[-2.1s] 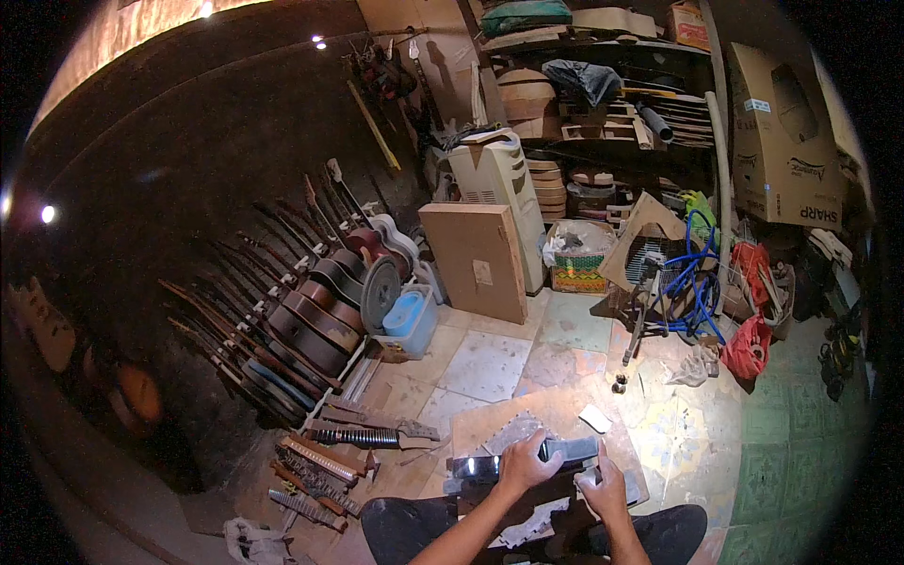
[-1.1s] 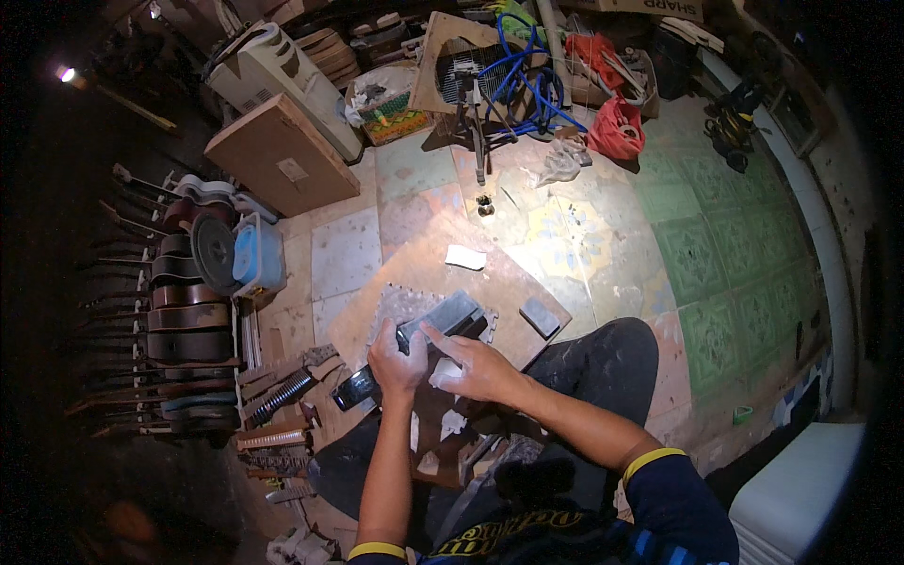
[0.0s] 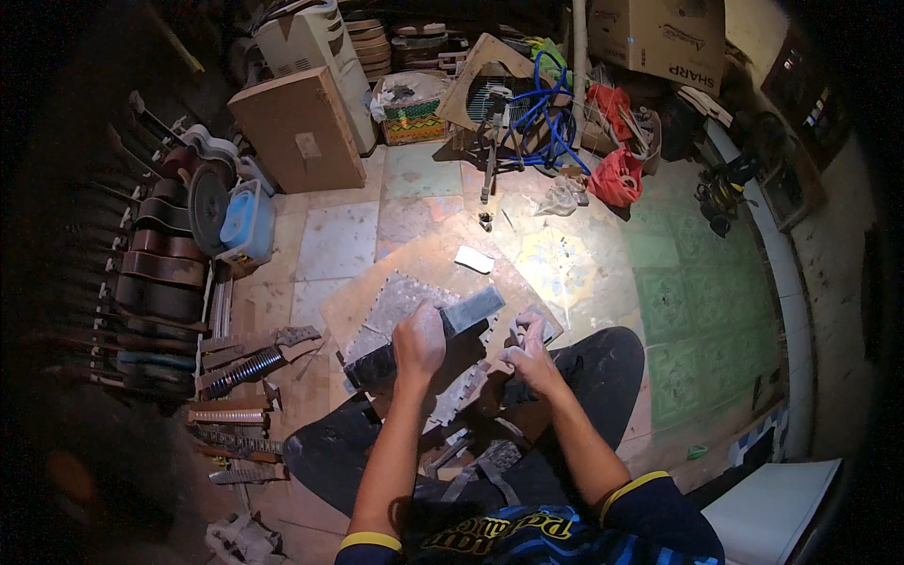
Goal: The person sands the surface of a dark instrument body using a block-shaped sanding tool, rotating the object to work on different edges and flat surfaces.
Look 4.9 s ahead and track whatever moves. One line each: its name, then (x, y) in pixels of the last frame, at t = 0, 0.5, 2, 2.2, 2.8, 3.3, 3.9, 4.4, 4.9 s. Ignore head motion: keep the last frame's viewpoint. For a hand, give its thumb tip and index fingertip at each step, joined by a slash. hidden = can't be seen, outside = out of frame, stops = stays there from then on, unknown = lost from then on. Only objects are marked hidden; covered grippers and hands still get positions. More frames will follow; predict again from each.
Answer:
sanding block with white sandpaper: (517, 336) (491, 322) (460, 343) (450, 333) (454, 336) (476, 319) (459, 327) (520, 310) (464, 323)
right hand: (499, 350)/(510, 318) (492, 338)/(484, 311) (480, 369)/(456, 331) (468, 360)/(444, 323) (477, 360)/(447, 325) (484, 346)/(463, 309) (472, 353)/(451, 313) (534, 305)/(516, 272) (478, 352)/(451, 310)

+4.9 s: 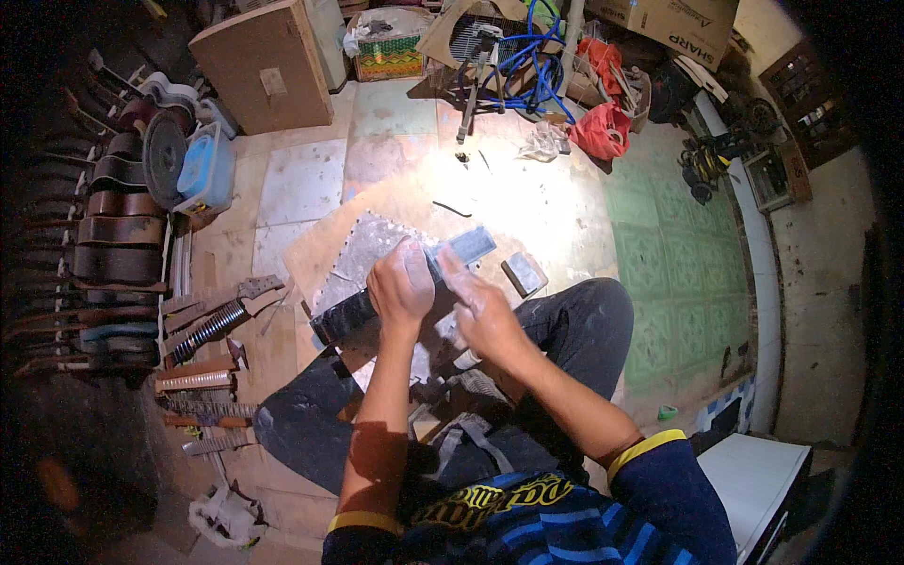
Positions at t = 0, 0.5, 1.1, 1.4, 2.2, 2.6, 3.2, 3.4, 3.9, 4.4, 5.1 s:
dark guitar body: (421, 297) (420, 302) (419, 302) (419, 305) (421, 304) (425, 300) (423, 302) (421, 304) (429, 320) (422, 314) (412, 268)
sanding block with white sandpaper: (452, 273) (433, 271) (431, 276) (432, 279) (451, 268) (472, 255) (454, 265) (454, 261) (461, 281) (487, 267) (516, 228)
left hand: (415, 246)/(415, 257) (409, 244)/(412, 256) (400, 249)/(408, 257) (404, 251)/(410, 261) (426, 248)/(409, 255) (421, 247)/(405, 251) (409, 245)/(409, 254) (409, 252)/(408, 266) (416, 277)/(417, 252) (439, 272)/(432, 255) (431, 225)/(409, 203)
right hand: (467, 305)/(438, 258) (468, 311)/(432, 260) (454, 306)/(428, 257) (454, 315)/(429, 268) (468, 303)/(452, 261) (484, 284)/(476, 239) (473, 292)/(461, 251) (465, 299)/(451, 255) (485, 307)/(452, 277) (501, 298)/(485, 253) (518, 243)/(518, 206)

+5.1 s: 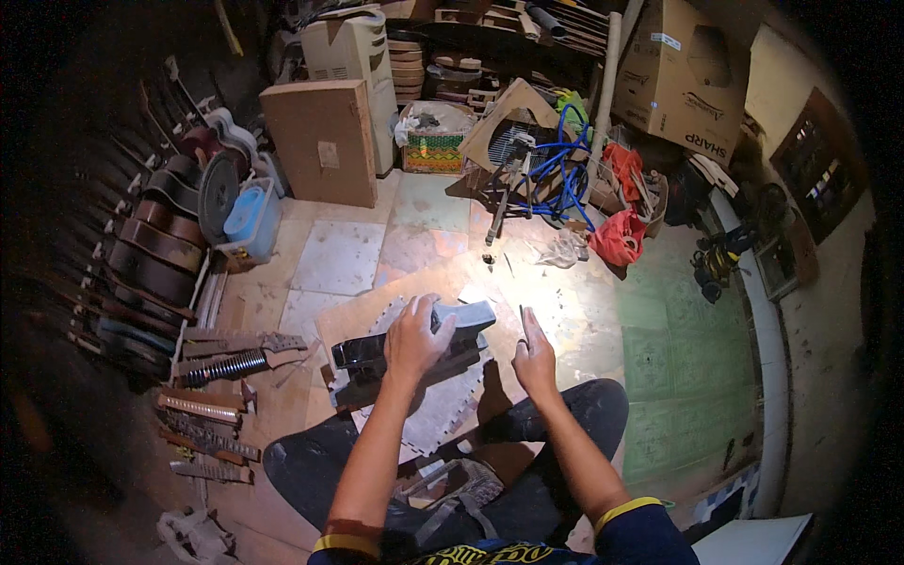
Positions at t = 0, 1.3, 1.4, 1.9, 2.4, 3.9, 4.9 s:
dark guitar body: (431, 353) (410, 333) (410, 333) (412, 343) (403, 347) (425, 358) (416, 354)
sanding block with white sandpaper: (524, 328) (493, 360) (493, 358) (500, 337) (417, 316) (432, 320) (437, 332)
left hand: (452, 318)/(436, 297) (385, 262)/(388, 260) (385, 262)/(389, 261) (394, 280)/(392, 285) (402, 284)/(403, 290) (409, 295)/(415, 310) (408, 294)/(412, 299)
right hand: (525, 341)/(528, 309) (495, 371)/(491, 364) (493, 368)/(488, 358) (502, 353)/(499, 326) (430, 343)/(432, 301) (447, 357)/(436, 316) (433, 357)/(441, 316)

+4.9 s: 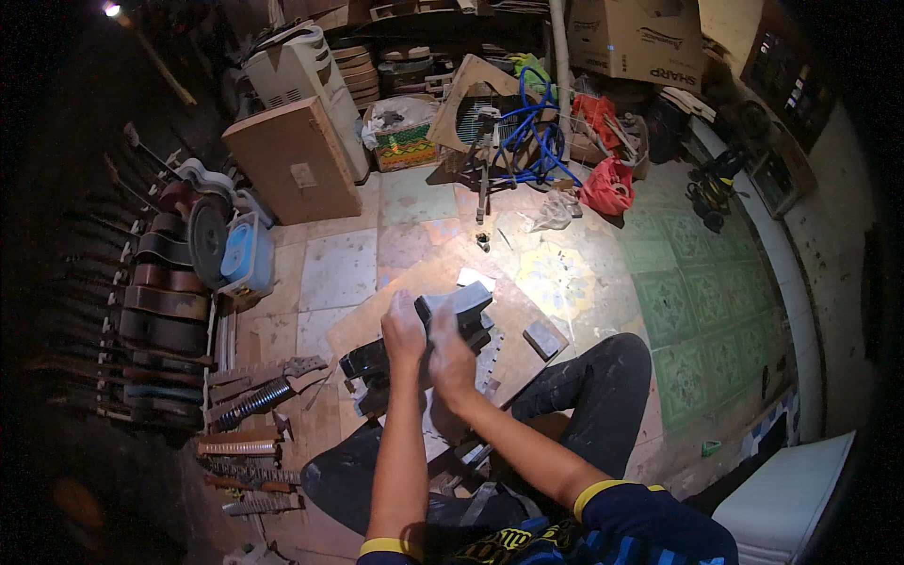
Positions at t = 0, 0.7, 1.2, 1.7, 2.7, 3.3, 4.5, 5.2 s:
dark guitar body: (425, 347) (435, 353) (453, 383) (458, 389) (450, 385) (442, 380) (444, 384) (434, 350)
sanding block with white sandpaper: (439, 322) (508, 292) (491, 328) (499, 331) (503, 345) (508, 337) (491, 357) (522, 325)
left hand: (403, 291)/(409, 295) (445, 311)/(412, 303) (473, 352)/(439, 344) (481, 359)/(446, 353) (485, 360)/(458, 358) (491, 372)/(469, 366) (485, 370)/(465, 342) (426, 323)/(400, 309)
right hand: (442, 347)/(439, 305) (502, 312)/(500, 281) (501, 359)/(486, 327) (512, 365)/(498, 332) (516, 362)/(507, 326) (519, 376)/(500, 342) (506, 381)/(489, 345) (528, 338)/(513, 315)

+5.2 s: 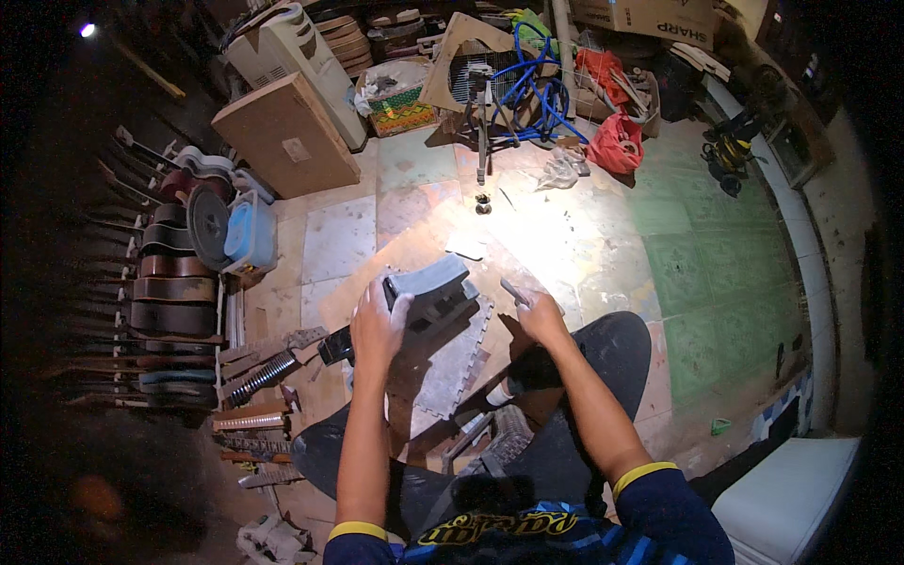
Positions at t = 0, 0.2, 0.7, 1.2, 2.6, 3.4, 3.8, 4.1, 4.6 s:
dark guitar body: (415, 322) (409, 316) (399, 335) (423, 361) (396, 373) (407, 383) (408, 392) (406, 384) (399, 377)
sanding block with white sandpaper: (514, 292) (513, 297) (493, 284) (505, 311) (474, 345) (480, 358) (479, 372) (498, 351) (486, 351)
left hand: (405, 294)/(380, 281) (395, 326)/(356, 307) (342, 346)/(331, 337) (396, 380)/(375, 367) (408, 404)/(393, 403) (481, 417)/(447, 396) (496, 429)/(459, 402) (498, 417)/(457, 392) (483, 400)/(446, 381)
right hand: (521, 307)/(505, 282) (520, 313)/(502, 284) (494, 298)/(492, 277) (496, 299)/(489, 293) (499, 353)/(472, 341) (503, 384)/(473, 359) (507, 392)/(477, 368) (516, 378)/(491, 350) (508, 375)/(482, 344)

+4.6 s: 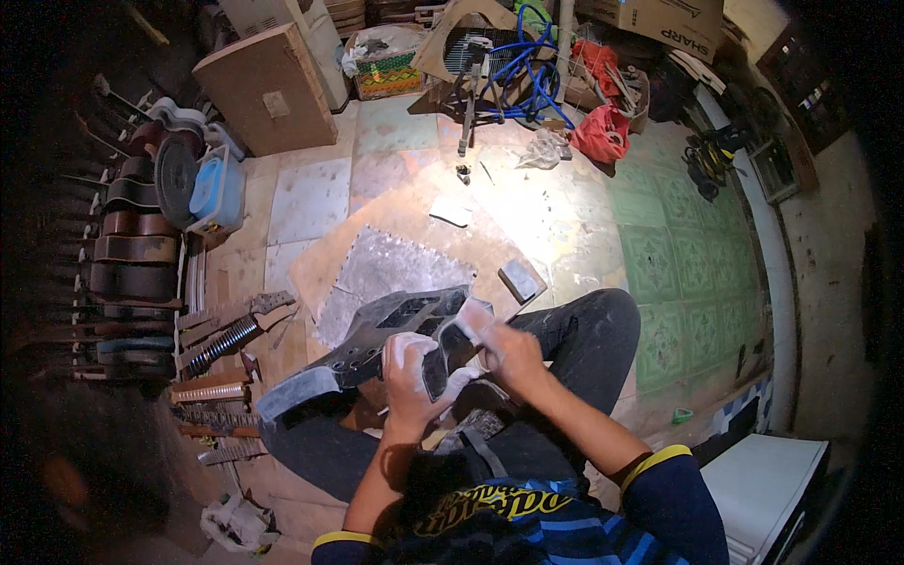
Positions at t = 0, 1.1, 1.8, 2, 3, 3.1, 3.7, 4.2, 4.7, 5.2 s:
dark guitar body: (384, 342) (348, 303) (351, 310) (354, 313) (357, 309) (361, 308) (361, 310) (358, 324) (368, 336) (380, 345)
sanding block with white sandpaper: (472, 319) (343, 281) (362, 271) (350, 277) (359, 273) (378, 254) (404, 229) (413, 260) (419, 286) (437, 288)
left hand: (473, 369)/(436, 347) (303, 257)/(313, 258) (301, 275)/(321, 263) (302, 280)/(322, 264) (316, 264)/(328, 249) (315, 260)/(332, 248) (369, 261)/(323, 263) (395, 307)/(350, 284) (406, 311)/(372, 295) (425, 319)/(391, 302)
right hand: (493, 345)/(469, 311) (363, 318)/(351, 264) (373, 312)/(344, 268) (372, 326)/(342, 278) (375, 320)/(344, 270) (382, 306)/(356, 252) (407, 278)/(384, 240) (431, 298)/(402, 262) (442, 310)/(410, 275) (459, 312)/(426, 277)

